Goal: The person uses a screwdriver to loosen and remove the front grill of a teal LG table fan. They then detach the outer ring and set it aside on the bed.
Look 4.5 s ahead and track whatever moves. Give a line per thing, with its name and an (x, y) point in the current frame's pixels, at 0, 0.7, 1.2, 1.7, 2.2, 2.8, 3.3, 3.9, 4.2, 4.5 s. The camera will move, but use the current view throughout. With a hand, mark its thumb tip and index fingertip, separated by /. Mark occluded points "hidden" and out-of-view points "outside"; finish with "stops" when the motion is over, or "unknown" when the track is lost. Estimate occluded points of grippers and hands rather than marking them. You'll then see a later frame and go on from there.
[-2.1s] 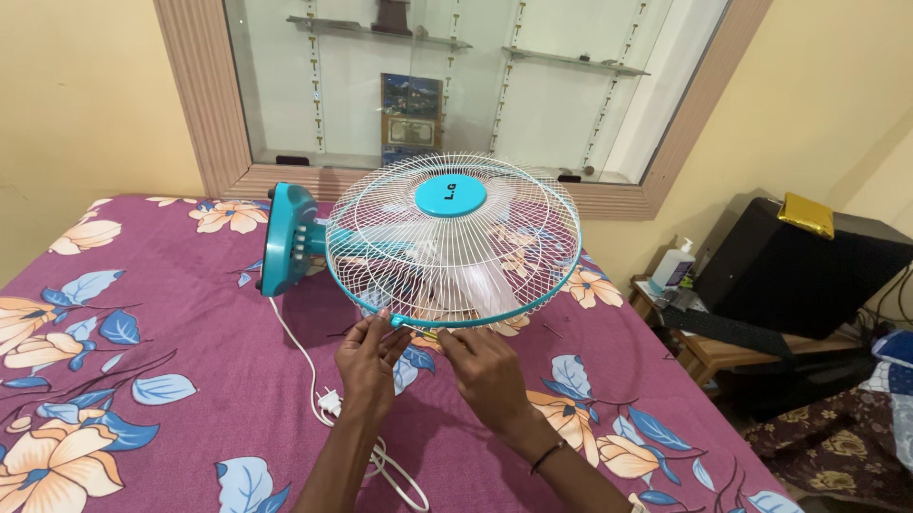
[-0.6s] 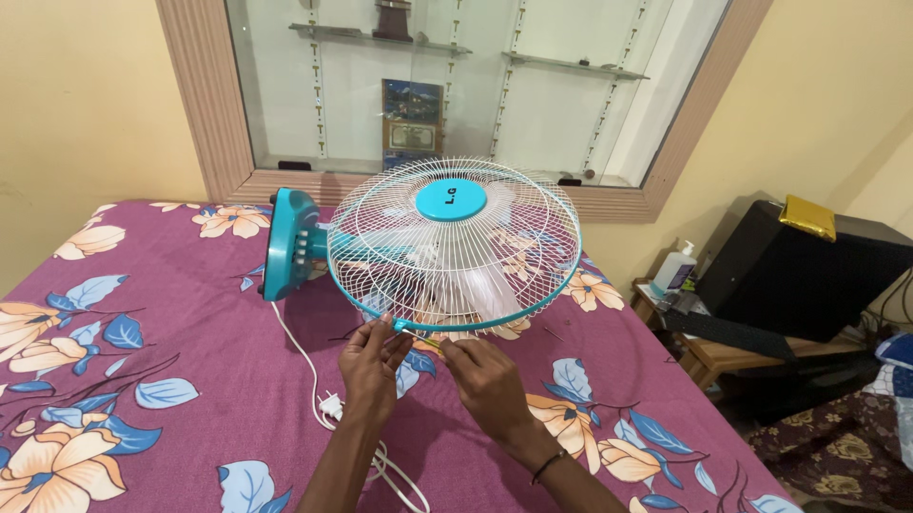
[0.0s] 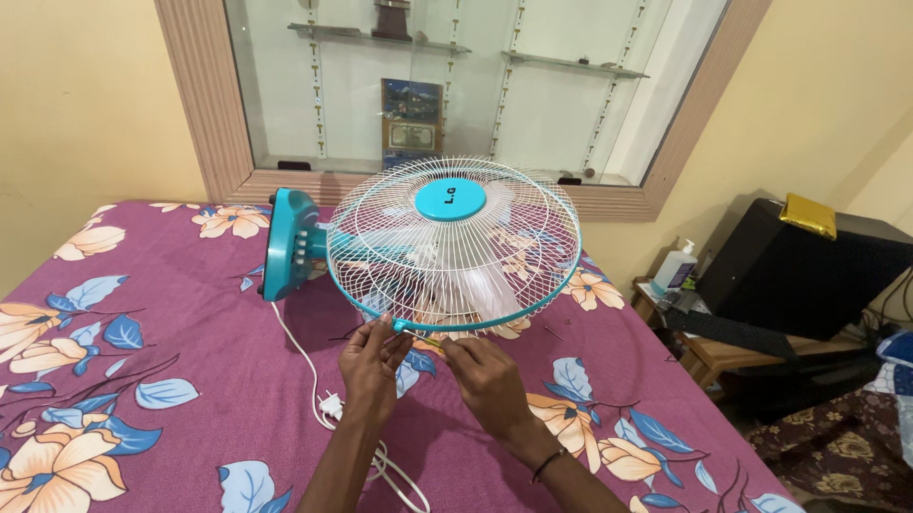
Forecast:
right hand: (445, 360)/(444, 345) (456, 348)/(444, 335) (437, 349)/(436, 337) (430, 341)/(434, 347) (425, 345)/(428, 358) (444, 345)/(440, 352) (438, 355)/(442, 343) (437, 354)/(440, 344) (438, 353)/(439, 343) (438, 346)/(439, 341)

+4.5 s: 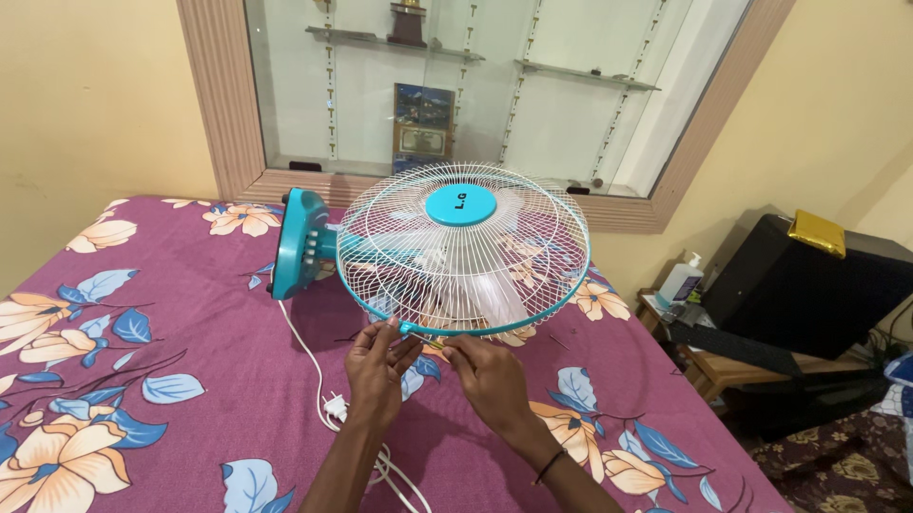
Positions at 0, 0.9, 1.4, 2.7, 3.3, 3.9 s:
right hand: (446, 350)/(447, 345) (428, 355)/(438, 354) (429, 352)/(433, 366) (441, 358)/(437, 341) (435, 358)/(451, 355) (426, 362)/(444, 361)

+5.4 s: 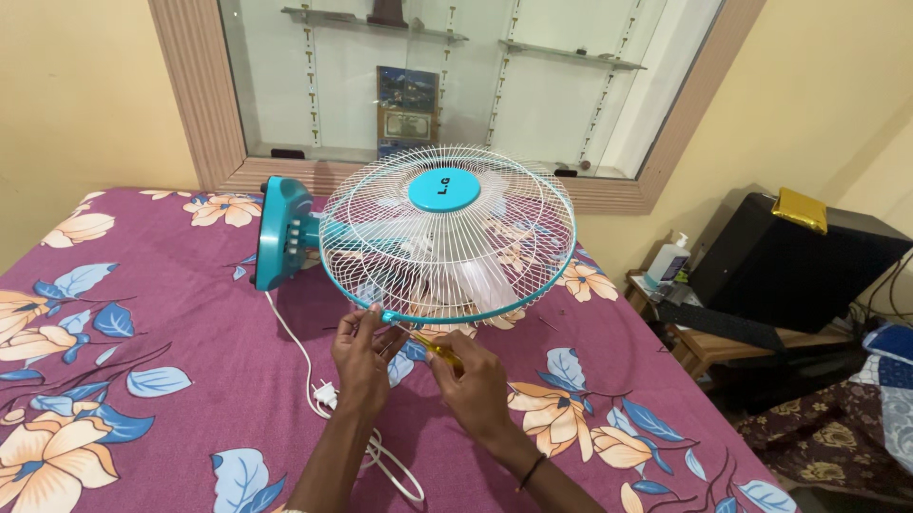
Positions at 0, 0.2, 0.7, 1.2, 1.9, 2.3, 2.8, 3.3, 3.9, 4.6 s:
right hand: (430, 354)/(435, 348) (429, 354)/(432, 348) (431, 346)/(430, 338) (428, 347)/(429, 335) (423, 336)/(428, 342) (425, 334)/(430, 347) (430, 348)/(433, 343) (434, 351)/(437, 337) (431, 347)/(430, 335) (430, 341)/(430, 330)

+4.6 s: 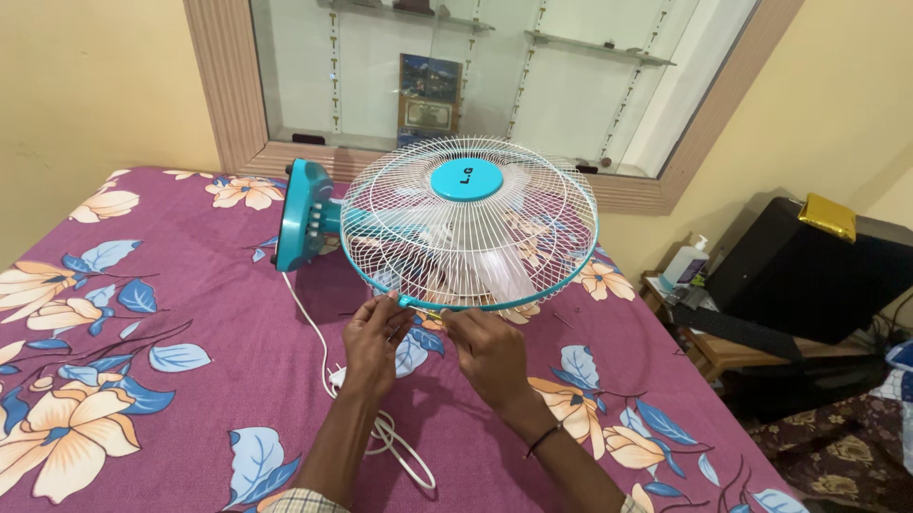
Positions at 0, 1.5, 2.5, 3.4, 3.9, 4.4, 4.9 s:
teal table fan with white wire grill: (442, 222) (444, 223) (439, 241) (445, 242) (440, 235) (437, 243) (435, 252)
yellow-handled screwdriver: (441, 315) (458, 343) (531, 366) stops
teal plastic grill ring: (468, 308) (474, 303) (453, 359) (470, 358) (478, 344) (492, 358) (491, 381)
left hand: (392, 296)/(392, 300) (405, 294)/(403, 300) (371, 288)/(344, 305) (395, 296)/(371, 299) (342, 287)/(351, 313) (290, 292)/(228, 273) (301, 284)/(271, 268)
right hand: (444, 327)/(445, 316) (461, 329)/(452, 339) (531, 366)/(528, 357) (522, 317)/(554, 324) (526, 289)/(558, 314) (547, 296)/(548, 314) (538, 317)/(549, 331)

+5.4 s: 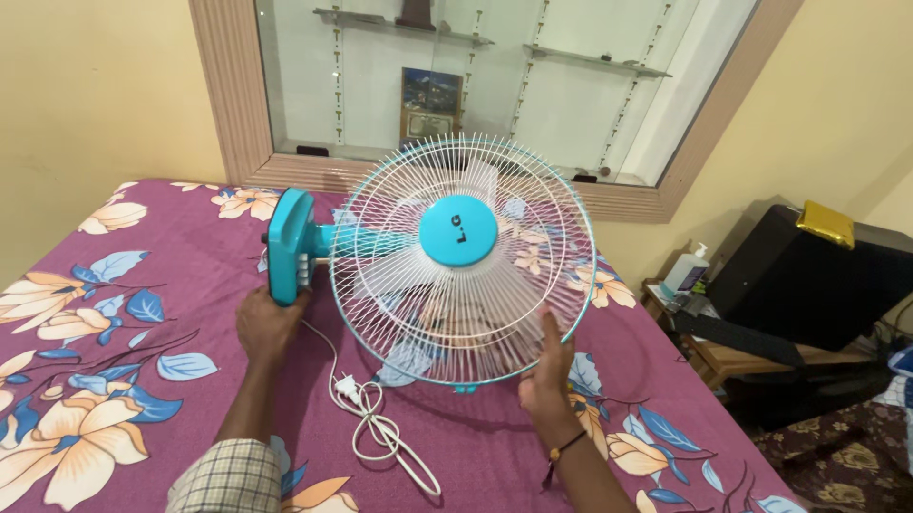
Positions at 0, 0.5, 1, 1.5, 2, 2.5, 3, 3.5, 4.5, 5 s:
teal table fan with white wire grill: (437, 256) (447, 248) (456, 238) (457, 234) (458, 233) (461, 238) (462, 245) stops
teal plastic grill ring: (508, 376) (526, 349) (544, 332) (551, 324) (551, 330) (554, 340) (556, 355) (555, 360) (555, 370) (554, 374)
left hand: (310, 289)/(285, 291) (323, 291)/(288, 269) (346, 295)/(303, 273) (358, 289)/(315, 264) (358, 292)/(316, 268) (365, 293)/(319, 266) (368, 297)/(319, 270) (371, 301)/(318, 273) (395, 310)/(358, 281) (399, 309)/(360, 295)
right hand: (547, 312)/(544, 313) (566, 276)/(558, 280) (578, 264)/(584, 269) (569, 271)/(579, 273) (570, 278)/(589, 288) (573, 285)/(596, 289) (575, 300)/(586, 298) (575, 304)/(600, 314) (579, 313)/(601, 324) (582, 319)/(590, 317)

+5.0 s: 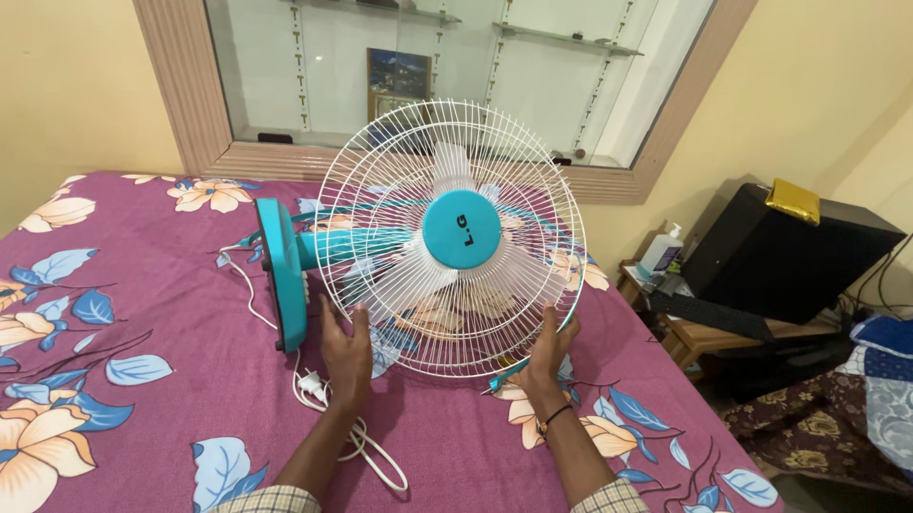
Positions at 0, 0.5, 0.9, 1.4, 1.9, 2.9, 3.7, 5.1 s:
left hand: (363, 306)/(322, 293) (372, 305)/(328, 293) (376, 301)/(325, 296) (378, 309)/(325, 307) (354, 298)/(316, 289) (355, 288)/(323, 278) (356, 292)/(326, 282) (224, 235)/(226, 240)
right hand: (551, 307)/(560, 305) (550, 306)/(553, 299) (546, 309)/(559, 307) (554, 314)/(556, 313) (557, 319)/(560, 313) (563, 325)/(565, 314) (567, 327)/(564, 316) (570, 328)/(565, 320)

